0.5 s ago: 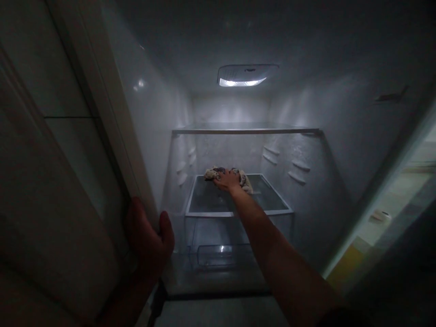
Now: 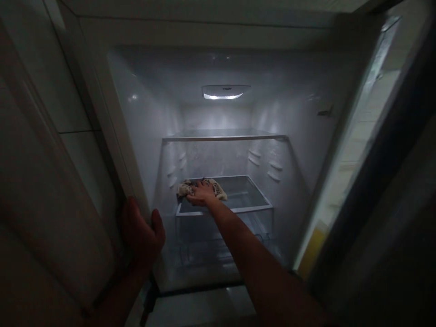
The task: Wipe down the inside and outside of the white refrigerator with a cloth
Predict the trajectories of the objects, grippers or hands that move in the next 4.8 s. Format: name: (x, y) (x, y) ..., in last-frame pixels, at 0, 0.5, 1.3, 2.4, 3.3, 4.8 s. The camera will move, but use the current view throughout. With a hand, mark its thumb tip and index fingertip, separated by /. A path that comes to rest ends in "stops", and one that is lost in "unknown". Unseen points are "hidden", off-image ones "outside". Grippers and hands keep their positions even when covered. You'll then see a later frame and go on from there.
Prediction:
patterned cleaning cloth: (201, 189) (224, 196) (239, 202) (261, 166) (254, 152) (243, 165)
right hand: (186, 196)/(189, 188) (210, 205)/(211, 194) (232, 203)/(229, 196) (243, 172)/(245, 168) (245, 156)/(244, 159) (238, 161)/(240, 157)

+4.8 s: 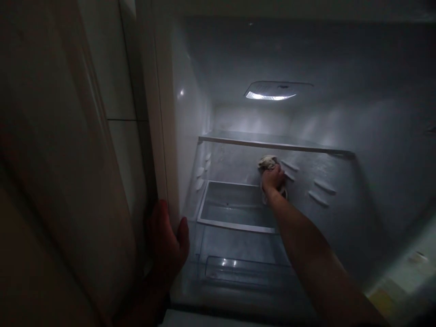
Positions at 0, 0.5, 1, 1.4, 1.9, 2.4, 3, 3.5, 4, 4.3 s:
patterned cleaning cloth: (272, 176) (231, 166) (255, 155) (219, 170) (212, 177) (208, 197) (260, 194) (231, 198) (223, 199) (219, 199)
right hand: (267, 171)/(269, 166) (222, 170)/(216, 166) (247, 151)/(249, 148) (213, 177)/(211, 170) (207, 161)/(204, 163) (202, 180)/(200, 177) (246, 191)/(251, 188) (224, 199)/(224, 195) unknown

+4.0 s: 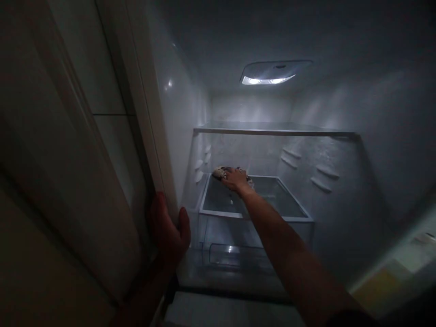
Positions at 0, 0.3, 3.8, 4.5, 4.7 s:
patterned cleaning cloth: (226, 191) (221, 191) hidden (281, 199) (237, 200)

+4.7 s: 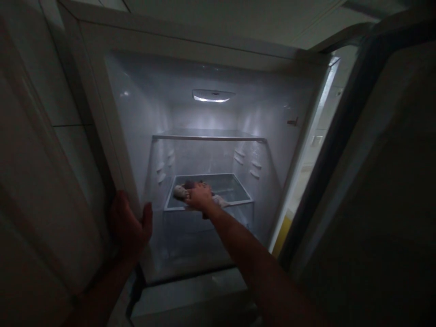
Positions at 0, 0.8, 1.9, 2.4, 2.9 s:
patterned cleaning cloth: (198, 194) (219, 176) (223, 180) (190, 189) (232, 181)
right hand: (186, 198)/(190, 194) (209, 174)/(214, 171) (210, 177)/(215, 173) (171, 191)/(173, 186) (219, 177)/(222, 174)

